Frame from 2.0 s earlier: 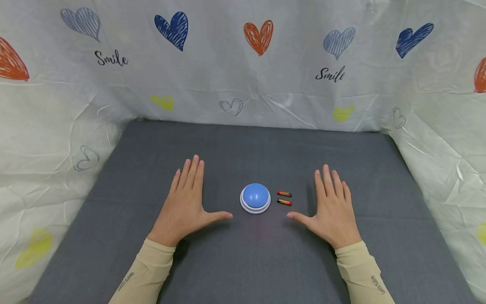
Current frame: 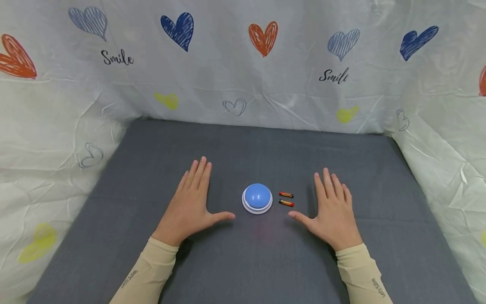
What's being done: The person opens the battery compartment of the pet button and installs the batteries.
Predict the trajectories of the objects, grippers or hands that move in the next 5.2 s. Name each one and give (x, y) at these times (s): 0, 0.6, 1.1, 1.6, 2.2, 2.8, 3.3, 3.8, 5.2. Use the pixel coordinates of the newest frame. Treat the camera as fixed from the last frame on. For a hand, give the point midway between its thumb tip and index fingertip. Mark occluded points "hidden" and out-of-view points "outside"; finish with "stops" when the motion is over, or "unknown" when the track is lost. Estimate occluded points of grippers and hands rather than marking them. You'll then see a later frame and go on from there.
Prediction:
right hand: (287, 192) (258, 195) (249, 195) (248, 198) (248, 197) (249, 195) (249, 197) (249, 194) (248, 213)

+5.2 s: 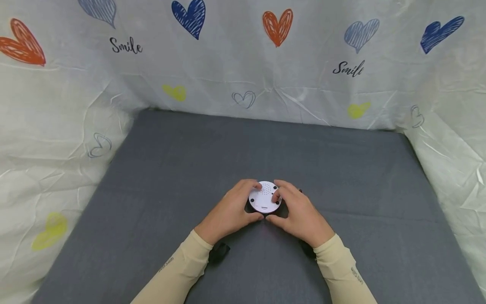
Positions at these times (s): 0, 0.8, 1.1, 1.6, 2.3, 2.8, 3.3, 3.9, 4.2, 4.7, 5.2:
white battery cover: (264, 202) (261, 203) (261, 204) (261, 204) (261, 204) (261, 202) (264, 200) (323, 198) (324, 199) hidden hidden
right hand: (257, 208) (249, 202) (249, 203) (250, 203) (249, 206) (253, 205) (256, 203) (307, 201) (307, 201) (283, 186) (280, 189)

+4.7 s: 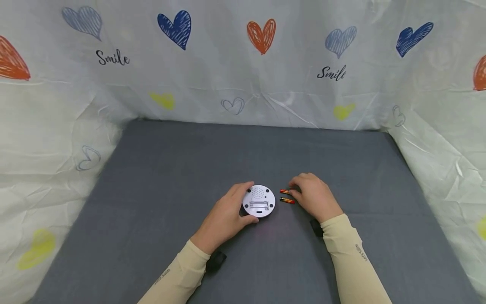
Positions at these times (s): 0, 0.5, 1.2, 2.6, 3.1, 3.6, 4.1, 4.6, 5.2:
red and black battery: (286, 192) (285, 191) (261, 203) stops
right hand: (275, 189) (272, 192) (251, 202) (253, 195) (252, 196) (252, 197) (251, 196) (276, 192) (269, 201)

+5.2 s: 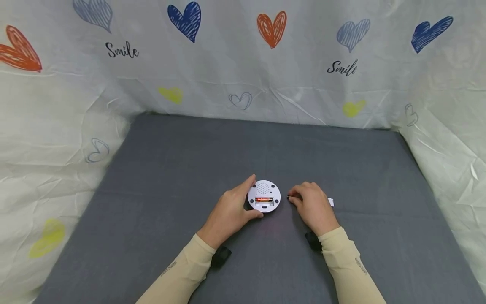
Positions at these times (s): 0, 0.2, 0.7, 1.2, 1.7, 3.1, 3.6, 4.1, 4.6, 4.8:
red and black battery: (291, 198) (292, 193) (279, 190) (262, 198) (259, 202) (268, 203) stops
right hand: (274, 195) (276, 192) (260, 192) (246, 198) (243, 201) (254, 194) (256, 192) (274, 194) (309, 204) (309, 203)

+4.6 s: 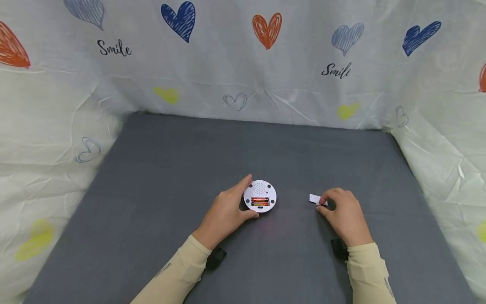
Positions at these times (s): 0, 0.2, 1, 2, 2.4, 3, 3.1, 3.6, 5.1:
white battery cover: (317, 199) (316, 200) (273, 198) (256, 202) (256, 201) (259, 203) stops
right hand: (303, 205) (302, 204) (264, 203) (247, 206) (247, 205) (255, 191) (255, 192) (253, 193) (257, 189)

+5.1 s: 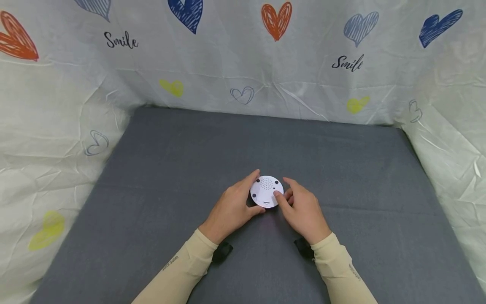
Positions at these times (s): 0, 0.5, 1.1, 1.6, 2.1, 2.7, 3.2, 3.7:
blue and white pet button: (267, 192) (267, 193) (269, 191) (269, 185) (269, 181) (270, 186) (268, 189) (268, 190)
left hand: (248, 189) (243, 185) (245, 183) (243, 182) (243, 182) (245, 189) (243, 195) (231, 185)
right hand: (263, 185) (265, 187) (267, 186) (266, 185) (265, 187) (262, 194) (260, 199) (277, 189)

